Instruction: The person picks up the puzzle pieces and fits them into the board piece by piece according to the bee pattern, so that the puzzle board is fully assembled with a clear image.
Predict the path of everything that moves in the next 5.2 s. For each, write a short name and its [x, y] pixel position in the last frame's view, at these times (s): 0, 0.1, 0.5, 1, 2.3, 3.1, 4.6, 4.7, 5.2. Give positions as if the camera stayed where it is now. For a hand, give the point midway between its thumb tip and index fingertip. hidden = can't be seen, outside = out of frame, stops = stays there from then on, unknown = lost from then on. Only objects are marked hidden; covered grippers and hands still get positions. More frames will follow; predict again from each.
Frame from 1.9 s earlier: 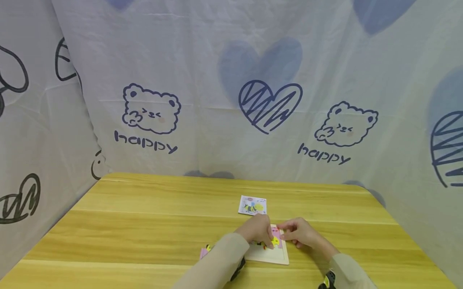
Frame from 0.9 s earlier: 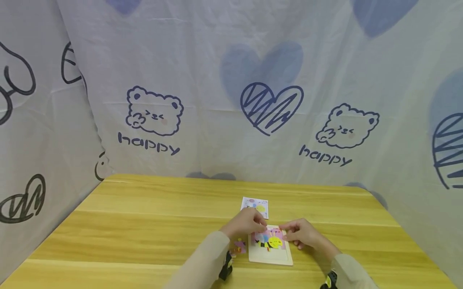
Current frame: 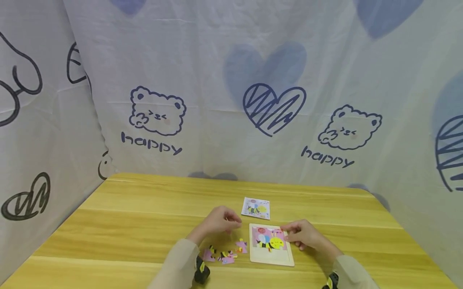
pink corner puzzle piece with bee tail: [211, 254] [211, 254] [211, 254] [211, 254] [209, 255] [212, 247] [256, 246] [258, 247] [260, 252]
left hand: [239, 221] [234, 221] [220, 227] [212, 235] [207, 247] [212, 233] [253, 232] [255, 233] [257, 238]

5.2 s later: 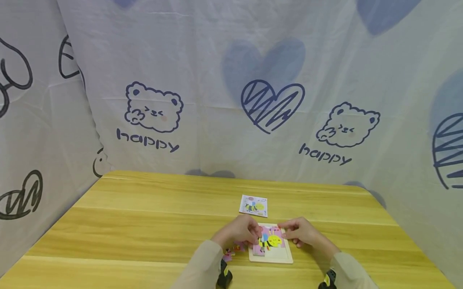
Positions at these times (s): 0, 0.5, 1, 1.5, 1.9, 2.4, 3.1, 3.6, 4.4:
left hand: [256, 236] [254, 238] [253, 240] [252, 241] [251, 243] [252, 241] [240, 231] [230, 234] [219, 244]

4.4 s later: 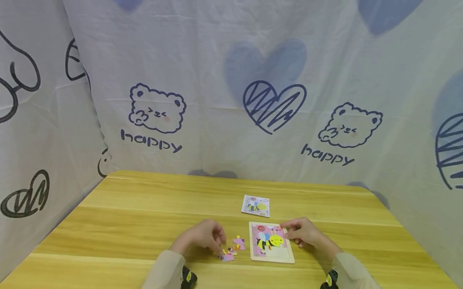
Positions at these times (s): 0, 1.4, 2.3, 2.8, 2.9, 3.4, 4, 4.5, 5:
pink edge puzzle piece with bee stripes: [227, 254] [229, 254] [235, 254] [248, 243] [251, 242] [263, 242] [273, 246] [273, 249] [271, 251]
left hand: [221, 243] [221, 249] [226, 245] [239, 234] [242, 233] [254, 231] [263, 235] [264, 238] [263, 240]

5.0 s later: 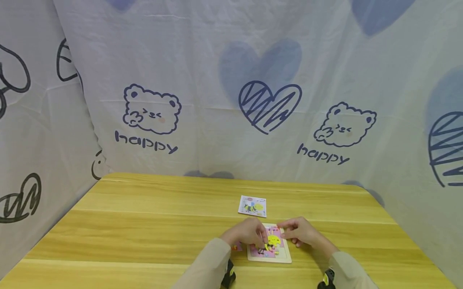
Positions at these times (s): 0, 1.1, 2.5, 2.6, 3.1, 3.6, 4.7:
left hand: [260, 240] [260, 244] [261, 248] [260, 248] [260, 247] [257, 240] [232, 233]

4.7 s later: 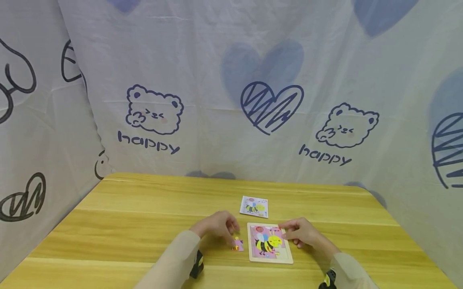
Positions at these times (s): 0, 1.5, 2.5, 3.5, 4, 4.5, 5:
pink corner puzzle piece with honey pot: [238, 245] [238, 245] [246, 234] [276, 239] [281, 245] [282, 248] [281, 250]
left hand: [234, 233] [234, 236] [244, 222] [270, 229] [277, 234] [278, 237] [277, 238]

